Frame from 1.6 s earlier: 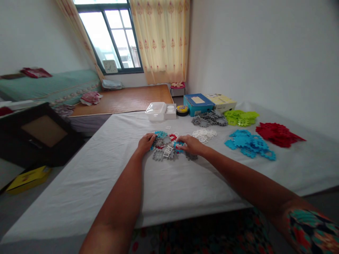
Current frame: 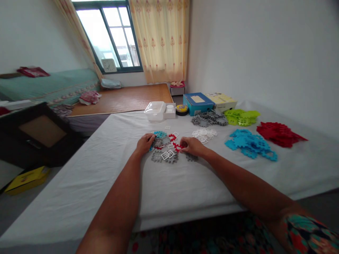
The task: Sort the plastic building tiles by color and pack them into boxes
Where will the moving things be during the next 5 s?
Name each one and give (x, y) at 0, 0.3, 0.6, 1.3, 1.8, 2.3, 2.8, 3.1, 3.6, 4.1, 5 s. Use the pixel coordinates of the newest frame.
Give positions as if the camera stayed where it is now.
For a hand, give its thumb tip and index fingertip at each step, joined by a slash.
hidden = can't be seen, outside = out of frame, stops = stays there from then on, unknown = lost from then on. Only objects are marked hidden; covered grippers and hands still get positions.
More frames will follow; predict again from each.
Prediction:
red triangular tile: (179, 149) (194, 130) (211, 120) hidden hidden hidden hidden hidden hidden hidden hidden
red frame tile: (172, 138) (172, 138) (172, 138) (172, 138) (172, 137) (192, 141) (279, 127) hidden hidden hidden hidden
right hand: (181, 151)/(181, 147) (195, 131)/(195, 132) (214, 124)/(213, 122) (231, 124)/(228, 122) (172, 143)/(169, 134) (194, 143)/(193, 145) (279, 124)/(291, 122) (234, 124)/(232, 122) (177, 147)/(174, 141) (180, 148)/(178, 147) (184, 150)/(182, 146)

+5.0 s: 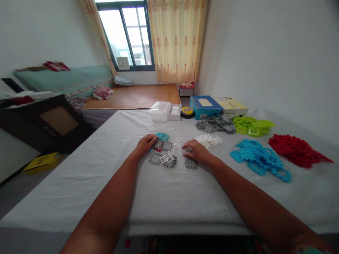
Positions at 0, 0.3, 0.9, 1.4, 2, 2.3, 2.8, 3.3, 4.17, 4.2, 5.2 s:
solid gray square tile: (167, 145) (167, 145) (167, 145) (167, 145) (167, 145) (167, 145) (167, 145) (167, 145) (167, 145) (167, 145) (180, 146)
small white square frame: (177, 145) (177, 145) (177, 145) (177, 145) (177, 145) (184, 148) (195, 140) hidden hidden hidden hidden
right hand: (184, 155)/(182, 151) (193, 139)/(192, 140) (185, 153)/(186, 148) (189, 146)/(187, 145) (181, 151)/(177, 146) (185, 151)/(186, 151) (195, 141)/(193, 140) (174, 158)/(169, 153) (194, 139)/(193, 139) (197, 137)/(195, 138) (184, 153)/(182, 145)

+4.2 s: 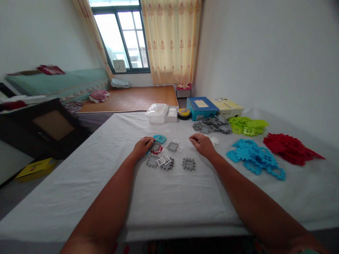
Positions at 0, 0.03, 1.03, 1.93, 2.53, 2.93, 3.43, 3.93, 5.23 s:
solid gray square tile: (173, 147) (173, 147) (177, 148) (170, 153) (167, 158) stops
small white square frame: (175, 141) (175, 141) (175, 141) (175, 141) (175, 141) (175, 141) (175, 141) (175, 141) (181, 147)
right hand: (191, 141)/(190, 141) (193, 139)/(192, 139) (181, 154)/(179, 147) (179, 155)/(172, 143) (179, 154)/(174, 147) (179, 154)/(176, 152) (199, 137)/(197, 136) (182, 152)/(181, 148) (182, 153)/(179, 147)

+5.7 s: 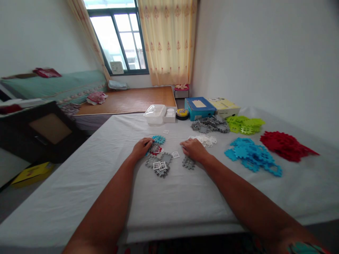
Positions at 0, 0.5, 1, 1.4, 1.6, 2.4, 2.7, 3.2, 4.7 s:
gray square frame tile: (189, 162) (189, 162) (189, 162) (189, 162) (189, 162) (189, 162) (189, 162) (189, 162) (181, 160)
solid gray square tile: (166, 158) (166, 158) (166, 158) (166, 158) (166, 158) (172, 155) (177, 152) (178, 152) (183, 157)
white window grid tile: (175, 155) (175, 155) (176, 153) (192, 138) hidden hidden hidden hidden hidden
right hand: (184, 148)/(181, 146) (185, 145)/(182, 142) (178, 156)/(177, 155) (193, 140)/(190, 136) (182, 148)/(178, 142) (177, 155)/(174, 155) (180, 150)/(176, 148) (181, 148)/(177, 147) (182, 168)/(178, 159)

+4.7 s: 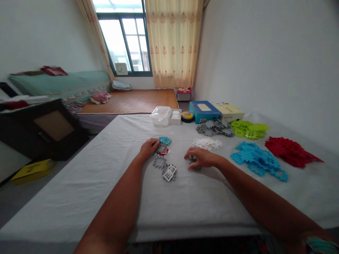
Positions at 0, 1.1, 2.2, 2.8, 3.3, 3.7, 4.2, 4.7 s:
gray square frame tile: (192, 161) (206, 128) hidden hidden hidden hidden hidden hidden
solid gray square tile: (191, 158) (205, 127) hidden hidden hidden hidden hidden hidden
white window grid tile: (168, 176) (168, 176) (168, 176) (180, 159) (180, 160) (180, 160) (184, 162) (188, 155)
white window grid tile: (172, 169) (172, 169) (181, 154) hidden hidden hidden hidden hidden
right hand: (190, 169)/(186, 160) (207, 122)/(207, 124) (181, 154)/(176, 151) (181, 166)/(175, 154) (185, 155)/(180, 156) (187, 152)/(184, 149) (183, 169)/(178, 161) (182, 157)/(180, 157)

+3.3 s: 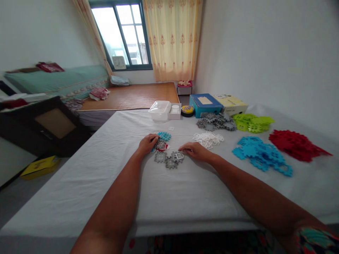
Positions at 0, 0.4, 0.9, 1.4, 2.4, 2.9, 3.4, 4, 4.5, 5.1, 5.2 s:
gray square frame tile: (177, 157) (177, 157) (177, 157) (177, 157) (177, 157) (177, 152) (180, 150) (192, 132) (213, 117) hidden hidden
dark gray square frame tile: (172, 162) (172, 162) (172, 162) (172, 162) (172, 162) (172, 162) (172, 162) (172, 162) (172, 162) (172, 160) (178, 153)
white window grid tile: (180, 156) (180, 156) (183, 157) (187, 150) (197, 139) hidden hidden hidden hidden hidden hidden
right hand: (185, 150)/(179, 151) (186, 147)/(183, 144) (182, 164)/(177, 157) (181, 153)/(179, 153) (195, 138)/(194, 137) (179, 160)/(173, 157) (181, 149)/(179, 148) (193, 133)/(194, 133) (219, 114)/(218, 113) (172, 166)/(171, 162) (178, 155)/(180, 156)

